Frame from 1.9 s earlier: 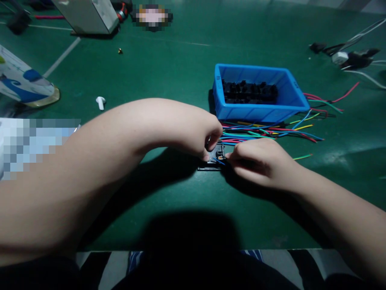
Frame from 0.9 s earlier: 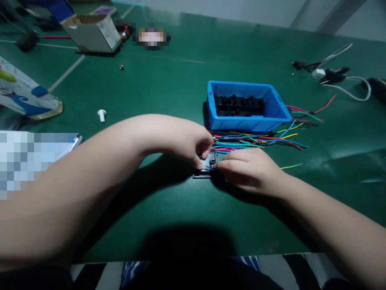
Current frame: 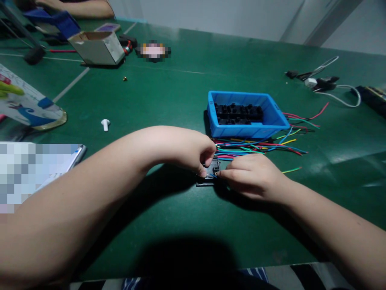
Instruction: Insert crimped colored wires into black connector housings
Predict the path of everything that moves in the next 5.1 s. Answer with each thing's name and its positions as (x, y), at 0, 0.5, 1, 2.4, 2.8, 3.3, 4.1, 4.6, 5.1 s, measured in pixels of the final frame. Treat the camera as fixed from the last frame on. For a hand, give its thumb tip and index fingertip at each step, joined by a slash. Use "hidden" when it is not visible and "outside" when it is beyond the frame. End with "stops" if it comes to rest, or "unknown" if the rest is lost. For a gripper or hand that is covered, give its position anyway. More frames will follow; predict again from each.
green crimped wire: (288, 172) (291, 172) (290, 174) (290, 175) (287, 174) (287, 175) (249, 176) stops
right hand: (229, 182)/(219, 180) (230, 180)/(219, 180) (229, 181)/(219, 180) (228, 180)/(220, 178) (229, 179)/(222, 178) (229, 179)/(220, 180) (235, 152)/(230, 151) (232, 154)/(229, 154) (239, 148)/(233, 149)

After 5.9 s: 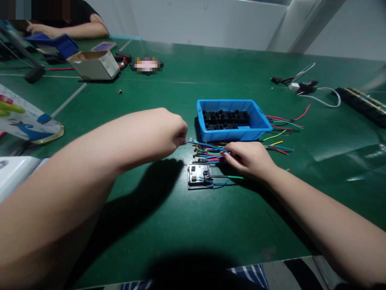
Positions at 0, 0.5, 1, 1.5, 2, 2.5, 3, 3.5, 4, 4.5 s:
blue crimped wire: (212, 147) (211, 146) (217, 155) (271, 157) (218, 171) stops
left hand: (182, 142)/(176, 148) (174, 137)/(170, 143) (194, 146)/(188, 150) (210, 166)/(207, 171) (194, 175)/(197, 168) (194, 172)/(195, 172) stops
right hand: (223, 154)/(226, 156) (228, 153)/(230, 156) (223, 160)/(223, 160) (220, 172)/(218, 173) (223, 175)/(228, 180) (224, 177)/(226, 182) stops

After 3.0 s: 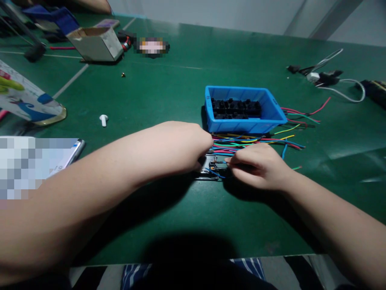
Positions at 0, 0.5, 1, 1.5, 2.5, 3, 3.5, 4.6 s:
left hand: (200, 163)/(200, 160) (200, 162)/(202, 161) (201, 161)/(200, 161) (201, 161)/(201, 159) (202, 160)/(202, 161) (202, 159)/(202, 161) (201, 159)/(208, 158) (200, 159)/(198, 160)

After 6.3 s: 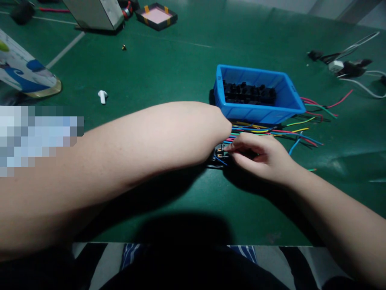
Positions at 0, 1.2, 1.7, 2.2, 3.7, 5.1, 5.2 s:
left hand: (208, 147)/(210, 143) (210, 147)/(208, 147) (206, 148)/(211, 144) (209, 148)/(213, 143) (211, 145)/(211, 145) (223, 149)/(218, 150) (223, 149)/(218, 150)
right hand: (233, 157)/(228, 158) (234, 158)/(230, 161) (235, 159)/(220, 158) (237, 161)/(223, 156) (238, 156)/(228, 152) (241, 147)/(238, 145) (240, 148)/(234, 144)

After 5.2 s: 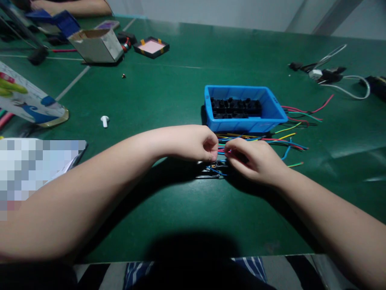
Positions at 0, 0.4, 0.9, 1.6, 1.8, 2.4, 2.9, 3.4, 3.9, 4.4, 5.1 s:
right hand: (230, 159)/(225, 156) (228, 165)/(222, 165) (224, 173)/(215, 171) (222, 170)/(214, 169) (222, 170)/(215, 170) (223, 167)/(229, 162) (222, 166)/(230, 165) (221, 167)/(227, 167) (224, 161)/(228, 164) (224, 162)/(229, 168) (224, 162)/(230, 168)

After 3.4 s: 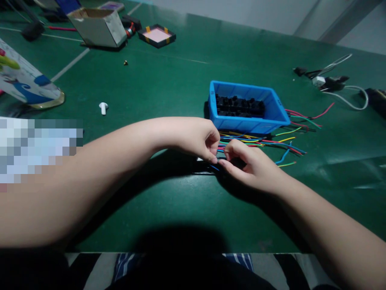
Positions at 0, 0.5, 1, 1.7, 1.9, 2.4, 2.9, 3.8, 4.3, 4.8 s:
blue crimped wire: (224, 160) (223, 159) (222, 158) (222, 158) (222, 158) (223, 158) (222, 157) (225, 160) (245, 163) (245, 163)
left hand: (213, 162)/(209, 159) (215, 163)/(210, 159) (214, 163)/(209, 160) (215, 158)/(209, 158) (214, 158)/(209, 158) (214, 160)/(210, 160) (211, 155)/(209, 153) (204, 164)/(201, 155) (201, 137)/(191, 134) (186, 151)/(182, 144)
right hand: (222, 164)/(227, 164) (225, 159)/(228, 161) (225, 159)/(230, 166) (225, 159)/(230, 166) (224, 160)/(230, 166) (224, 160)/(230, 166) (225, 159)/(229, 166) (226, 160)/(230, 166) (240, 141)/(235, 139) (234, 146)/(233, 146)

